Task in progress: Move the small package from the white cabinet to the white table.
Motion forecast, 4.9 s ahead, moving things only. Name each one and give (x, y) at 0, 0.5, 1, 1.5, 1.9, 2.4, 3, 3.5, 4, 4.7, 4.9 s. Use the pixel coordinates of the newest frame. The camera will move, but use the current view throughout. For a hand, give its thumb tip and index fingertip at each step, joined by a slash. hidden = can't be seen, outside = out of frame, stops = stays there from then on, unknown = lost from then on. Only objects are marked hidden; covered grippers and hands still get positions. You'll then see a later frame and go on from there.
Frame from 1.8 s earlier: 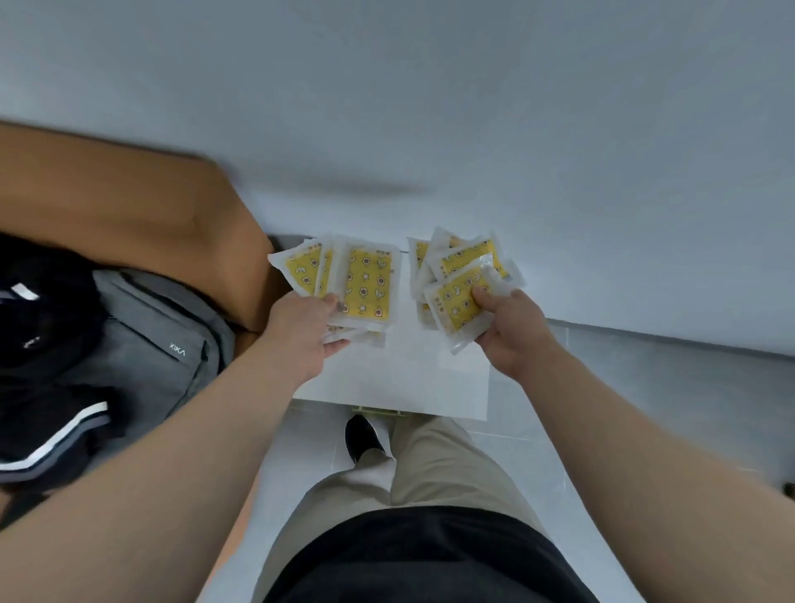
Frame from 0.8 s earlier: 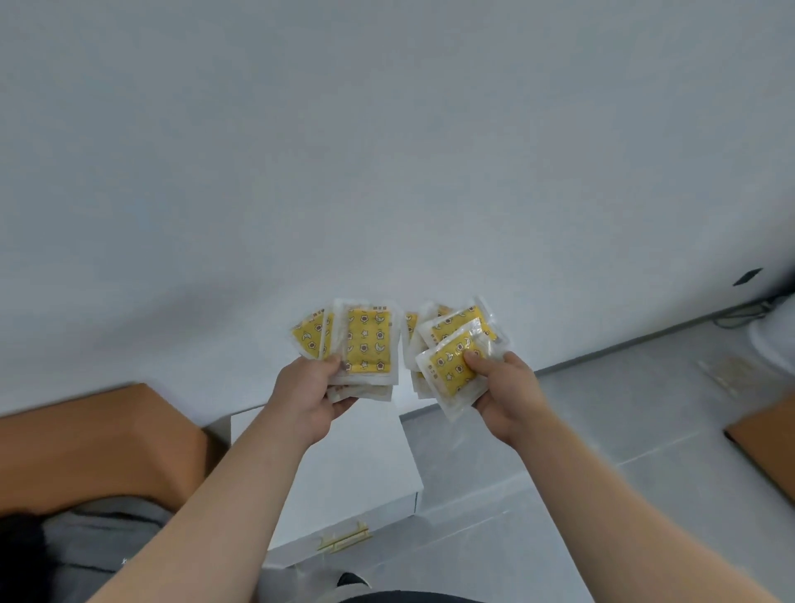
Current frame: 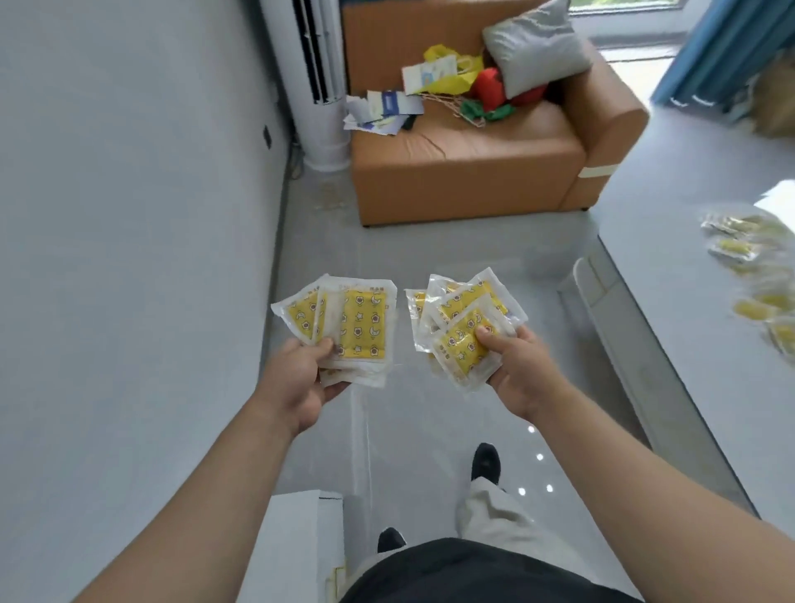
bunch of yellow packets: (345, 326) (624, 354) outside outside outside outside outside stops
bunch of yellow packets: (465, 326) (743, 433) outside outside outside outside outside stops
left hand: (329, 345)/(336, 330) (599, 363)/(607, 356) outside outside outside outside outside outside outside outside outside
right hand: (473, 336)/(475, 321) (753, 453)/(749, 434) outside outside outside outside outside outside outside outside outside

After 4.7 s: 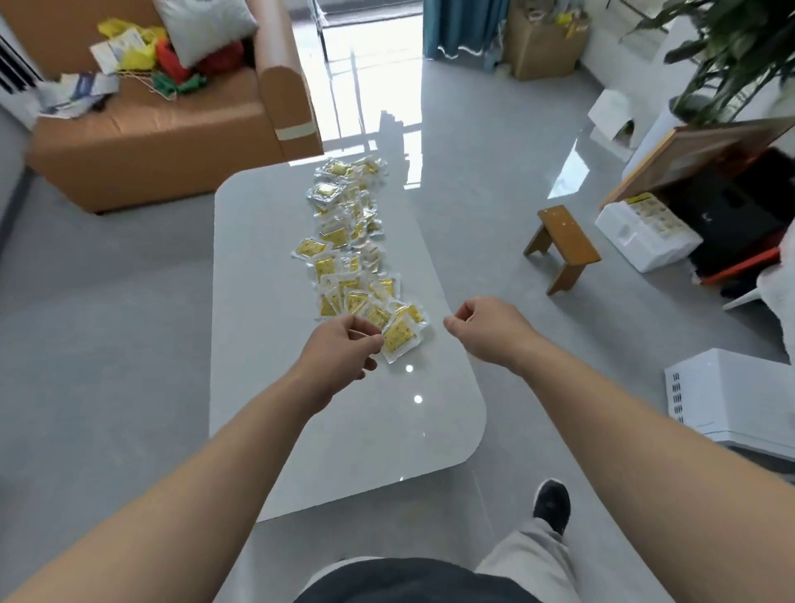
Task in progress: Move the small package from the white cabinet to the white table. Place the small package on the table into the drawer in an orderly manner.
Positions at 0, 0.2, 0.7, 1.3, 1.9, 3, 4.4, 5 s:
white drawer with grey wood bottom: hidden hidden hidden (428, 268) (428, 268) (428, 268) (425, 290) (424, 302)
left hand: (377, 339)/(376, 339) (440, 296)/(436, 297) (490, 208)/(485, 210) (455, 79)/(451, 83) (460, 145)/(460, 144) (447, 268)/(430, 276) (456, 258)/(463, 265) (461, 252)/(471, 261)
right hand: (446, 317)/(457, 332) (520, 268)/(527, 282) (552, 161)/(555, 173) (503, 62)/(509, 68) (470, 134)/(468, 140) (443, 249)/(429, 252) (447, 230)/(455, 222) (454, 228)/(460, 220)

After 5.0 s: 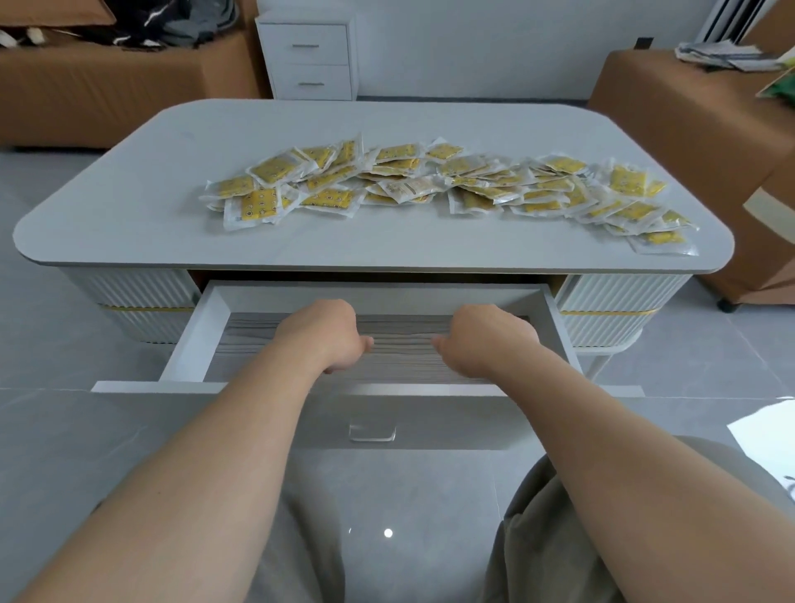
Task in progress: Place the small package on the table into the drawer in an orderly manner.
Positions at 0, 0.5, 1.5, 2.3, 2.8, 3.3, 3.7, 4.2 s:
white drawer with grey wood bottom: (379, 367) (412, 355) stops
small stack of yellow packets: (634, 183) (634, 183) (634, 183) (634, 183) (569, 176) (579, 189) (573, 202) (562, 217)
yellow packet in clear wrapper: hidden hidden hidden hidden hidden hidden (536, 188) (563, 147)
left hand: (369, 335)/(341, 357) (571, 207)/(554, 195) (502, 200)/(473, 178) (486, 151)/(470, 137) (476, 164)/(470, 160) (511, 197)/(518, 182) (515, 201)/(511, 205) (470, 195)/(477, 184)
right hand: (442, 332)/(465, 348) (602, 193)/(632, 188) (507, 197)/(529, 190) (540, 166)/(558, 147) (551, 183)/(557, 175) (583, 206)/(569, 191) (531, 194)/(539, 200) (576, 165)/(574, 180)

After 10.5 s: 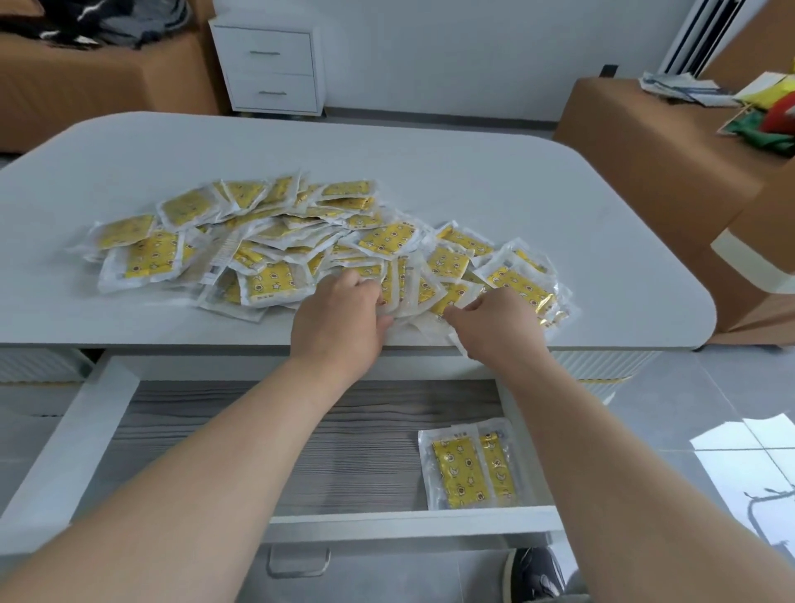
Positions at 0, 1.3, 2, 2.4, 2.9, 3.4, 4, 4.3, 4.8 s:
yellow packet in clear wrapper: (457, 302) (486, 276) (452, 284) (457, 338) (445, 438) (428, 470) (428, 470) (441, 473) (441, 473)
yellow packet in clear wrapper: (360, 274) (372, 256) (415, 324) (412, 361) (341, 434) (343, 447) (373, 464) (404, 463) (404, 472)
left hand: (390, 308)/(377, 293) (311, 221)/(320, 226) (434, 328)/(428, 335) (412, 323)/(381, 256) (353, 412)/(355, 399) (354, 413)/(361, 398) (382, 439)/(385, 426) (403, 443)/(406, 427) (408, 457)/(400, 411)
right hand: (456, 312)/(472, 331) (533, 267)/(522, 263) (465, 268)/(479, 263) (422, 322)/(437, 298) (440, 427)/(446, 412) (429, 459)/(439, 424) (427, 445)/(456, 397) (451, 432)/(467, 423) (456, 409)/(480, 407)

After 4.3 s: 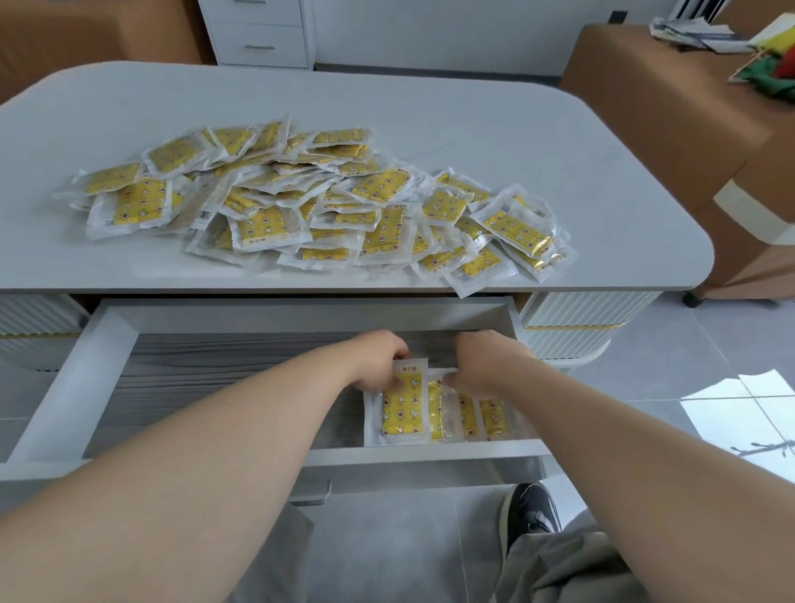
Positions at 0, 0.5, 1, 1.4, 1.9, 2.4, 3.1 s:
yellow packet in clear wrapper: (479, 266) (479, 266) (479, 266) (481, 249) (489, 218) (473, 252) (447, 260)
yellow packet in clear wrapper: (385, 234) (385, 234) (385, 234) (385, 234) (391, 226) (390, 236) (349, 182)
left hand: (401, 386)/(403, 372) (406, 399)/(397, 357) (417, 269)/(403, 274) (396, 263)/(381, 250) (400, 257)/(391, 251) (403, 265)/(391, 281) (296, 168)/(307, 172)
right hand: (447, 374)/(463, 365) (452, 349)/(476, 348) (471, 283)/(470, 327) (468, 260)/(455, 277) (504, 219)/(510, 258) (527, 231)/(538, 244) (448, 256)/(463, 231)

